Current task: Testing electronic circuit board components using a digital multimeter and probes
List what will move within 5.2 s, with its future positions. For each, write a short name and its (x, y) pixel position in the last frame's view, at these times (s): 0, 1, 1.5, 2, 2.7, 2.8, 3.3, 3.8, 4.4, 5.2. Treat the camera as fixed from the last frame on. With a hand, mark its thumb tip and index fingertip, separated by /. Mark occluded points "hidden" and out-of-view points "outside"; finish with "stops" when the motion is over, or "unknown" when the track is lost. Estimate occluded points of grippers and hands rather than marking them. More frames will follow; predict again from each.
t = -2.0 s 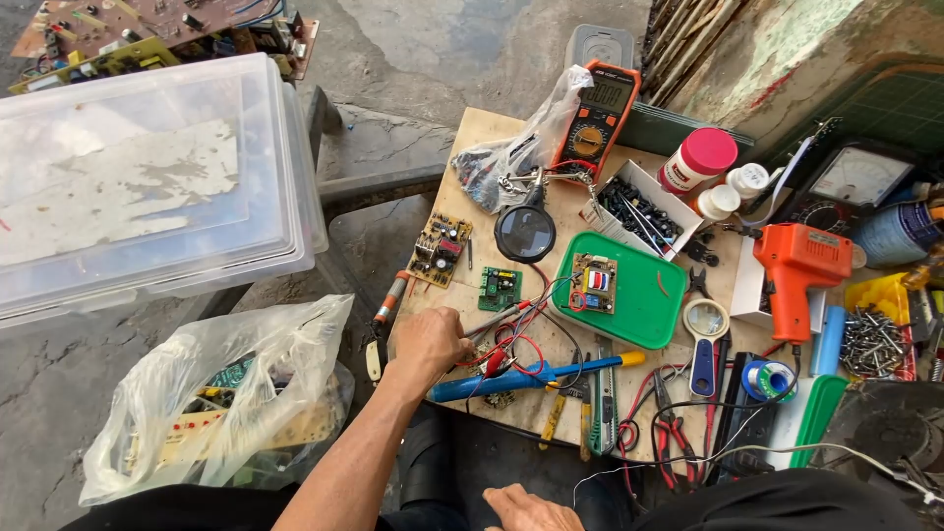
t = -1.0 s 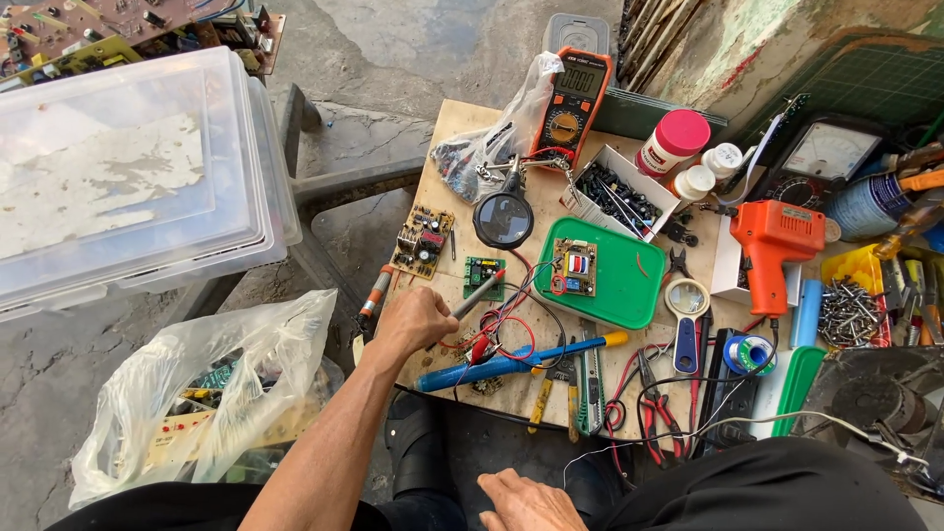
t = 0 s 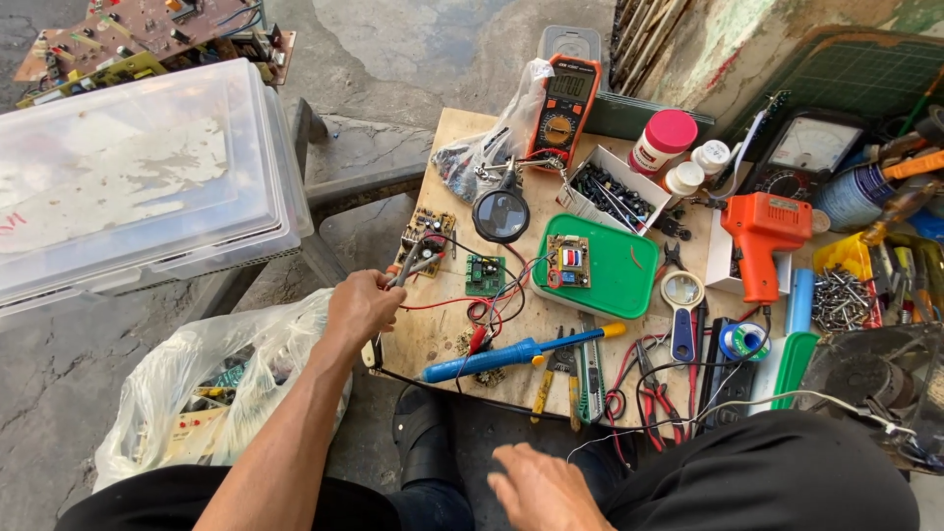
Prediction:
red-tipped gray multimeter probe: (416, 268) (389, 253) (345, 278) (333, 282) (343, 398) (343, 404) (343, 424) (352, 412) (279, 327) (498, 201)
black-tipped gray multimeter probe: (407, 267) (374, 258) (340, 242) (329, 280) (324, 449) (323, 458) (335, 455) (347, 451) (349, 369) (771, 216)
left hand: (401, 293)/(400, 298) (382, 263)/(372, 266) (360, 281)/(345, 279) (309, 322)/(304, 311) (288, 440)/(304, 434) (297, 459)/(305, 456) (301, 471)/(300, 479) (307, 444)/(323, 437) (204, 351)/(229, 343) (415, 198)/(460, 163)
right hand: (492, 479)/(497, 460) (464, 400)/(460, 409) (456, 424)/(472, 407) (467, 434)/(460, 431) (420, 430)/(406, 440) (413, 441)/(410, 446) (422, 446)/(415, 433) (376, 492)/(375, 453) (349, 417)/(325, 409) (807, 297)/(730, 338)

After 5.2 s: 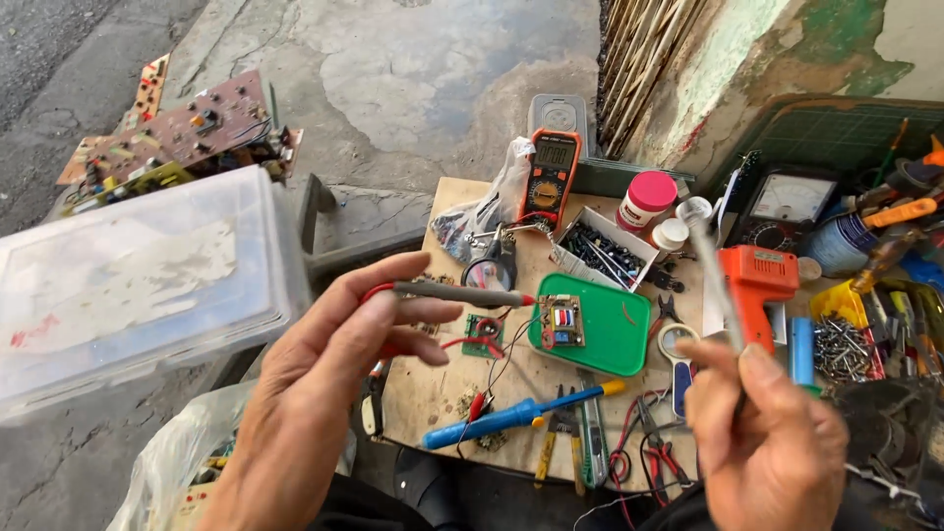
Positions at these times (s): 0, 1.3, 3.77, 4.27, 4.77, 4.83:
red-tipped gray multimeter probe: (457, 294) (297, 316) hidden hidden (370, 328) (367, 321)
black-tipped gray multimeter probe: (715, 288) (750, 389) hidden hidden (386, 323) (383, 309)
left hand: (380, 301)/(426, 259) (306, 343)/(298, 315) unknown
right hand: (755, 364)/(691, 404) (753, 390)/(750, 355) (553, 179)/(547, 186) (551, 187)/(542, 188) (556, 178)/(544, 159) (558, 171)/(553, 144)

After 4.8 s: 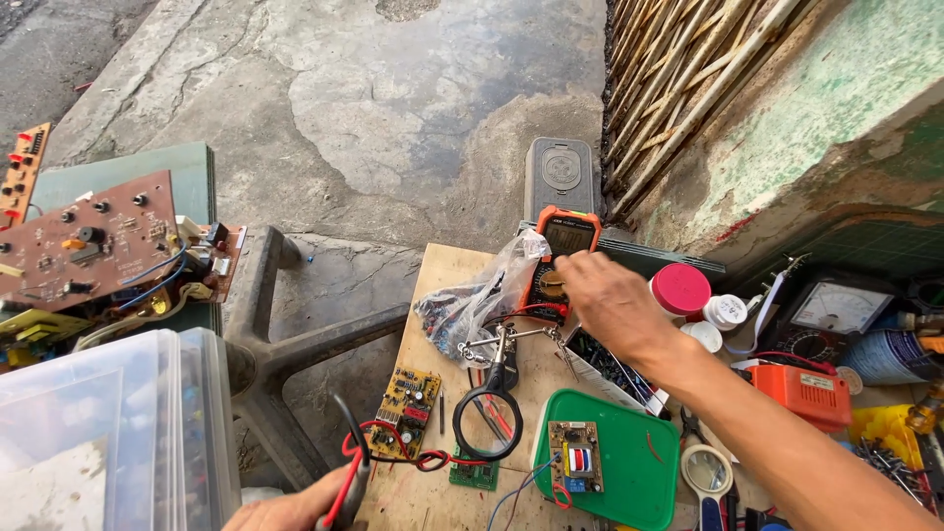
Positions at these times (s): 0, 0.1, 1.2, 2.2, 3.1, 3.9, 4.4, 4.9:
red-tipped gray multimeter probe: (330, 513) (326, 515) outside outside outside outside outside outside
black-tipped gray multimeter probe: (352, 501) (348, 492) outside outside outside outside outside outside
left hand: outside/(369, 444) (357, 526)/(368, 441) outside outside outside outside outside outside
right hand: (574, 289)/(561, 265) (581, 291)/(575, 257) outside outside outside outside unknown

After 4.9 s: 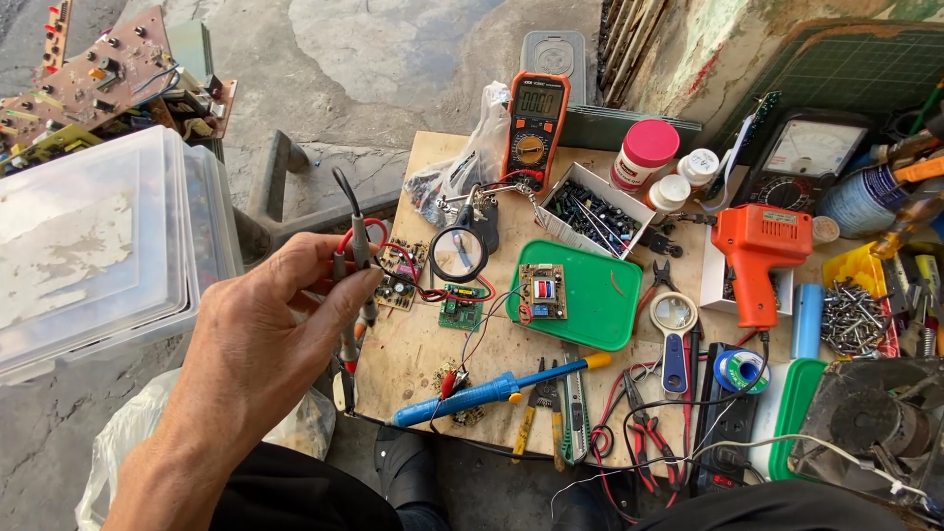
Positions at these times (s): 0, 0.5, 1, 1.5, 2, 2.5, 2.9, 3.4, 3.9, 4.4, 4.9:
red-tipped gray multimeter probe: (344, 313) (430, 251) (473, 236) (479, 248) (482, 265) (480, 270) (533, 294) (642, 362) (578, 295) (533, 255) (489, 245)
black-tipped gray multimeter probe: (363, 265) (412, 193) (458, 191) (463, 199) (459, 201) (460, 207) (519, 225) (642, 294) (594, 256) (668, 237) (632, 203)
dusty black fan with red switch: (879, 425) (879, 425) (879, 425) (879, 425) (941, 436) (930, 437) (904, 432) (879, 426) stops
left hand: (372, 284)/(362, 263) (417, 189)/(416, 183) (460, 183)/(462, 179) (465, 192)/(470, 189) (462, 205)/(475, 200) (463, 208)/(468, 201) (521, 226)/(529, 213) (640, 287)/(645, 279) (601, 261)/(598, 252) (542, 249)/(542, 228) (488, 197)/(483, 209)
right hand: (887, 484)/(892, 419) (870, 470)/(873, 408) unknown

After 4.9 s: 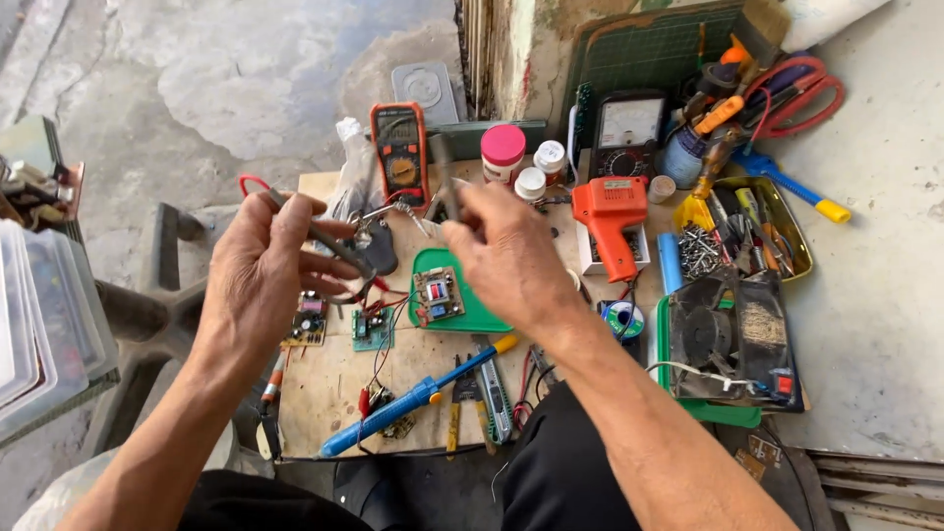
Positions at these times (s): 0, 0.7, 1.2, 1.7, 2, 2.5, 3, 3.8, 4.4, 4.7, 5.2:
red-tipped gray multimeter probe: (327, 243) (208, 238) (236, 279) (240, 305) (162, 344) (69, 366) (92, 369) (105, 368) (149, 443) (218, 475) (199, 456)
black-tipped gray multimeter probe: (447, 184) (498, 192) (484, 297) (291, 251) (189, 270) (89, 254) (98, 283) (112, 289) (186, 371) (245, 426) (229, 413)
blue desoldering pump with yellow plunger: (422, 392) (422, 392) (422, 392) (422, 392) (422, 392) (422, 392) (428, 385) (423, 387) (427, 382) (381, 394) (419, 380)
left hand: (310, 202)/(317, 215) (215, 233)/(226, 225) (246, 273)/(255, 251) (252, 308)/(305, 307) (227, 345)/(211, 351) (70, 316)/(98, 331) (87, 318)/(106, 338) (101, 317)/(123, 337) (184, 405)/(184, 450) (240, 466)/(207, 525) (209, 445)/(203, 473)
right hand: (443, 230)/(458, 239) (467, 198)/(471, 202) (472, 311)/(476, 285) (267, 236)/(258, 218) (195, 237)/(152, 230) (346, 303)/(342, 307) (448, 390)/(442, 377) (437, 393)/(439, 383) (451, 392)/(442, 367) (381, 443)/(376, 422) (432, 400)/(412, 369)

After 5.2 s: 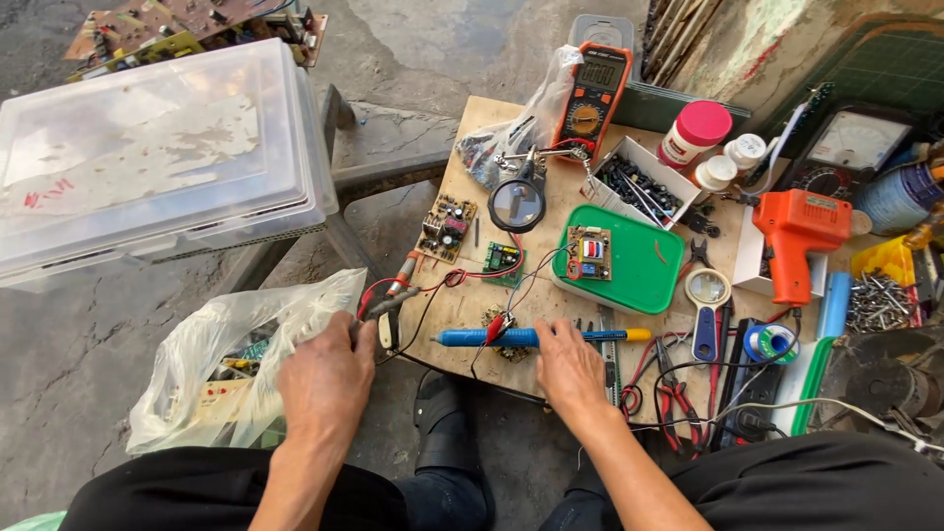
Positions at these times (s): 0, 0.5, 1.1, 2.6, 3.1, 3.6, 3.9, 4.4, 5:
red-tipped gray multimeter probe: (358, 332) (362, 424) (486, 471) (431, 428) (507, 378) (595, 331) (581, 285) (597, 283) (463, 305)
black-tipped gray multimeter probe: (391, 304) (402, 367) (500, 426) (499, 413) (566, 456) (669, 356) (667, 303) (674, 315) (670, 333)
left hand: (370, 326)/(357, 348) (373, 429)/(377, 420) (522, 473)/(518, 474) (404, 414)/(415, 373) (456, 376)/(477, 328) (557, 356)/(537, 349) (584, 329)/(575, 277) (575, 339)/(613, 311) (466, 323)/(478, 290)
right hand: (550, 361)/(539, 324) (543, 352)/(544, 322) (542, 351)/(550, 311) (498, 425)/(510, 421) (562, 487)/(551, 474) (622, 395)/(640, 360) (643, 359)/(638, 320) (671, 339)/(660, 304) (642, 355)/(655, 335)

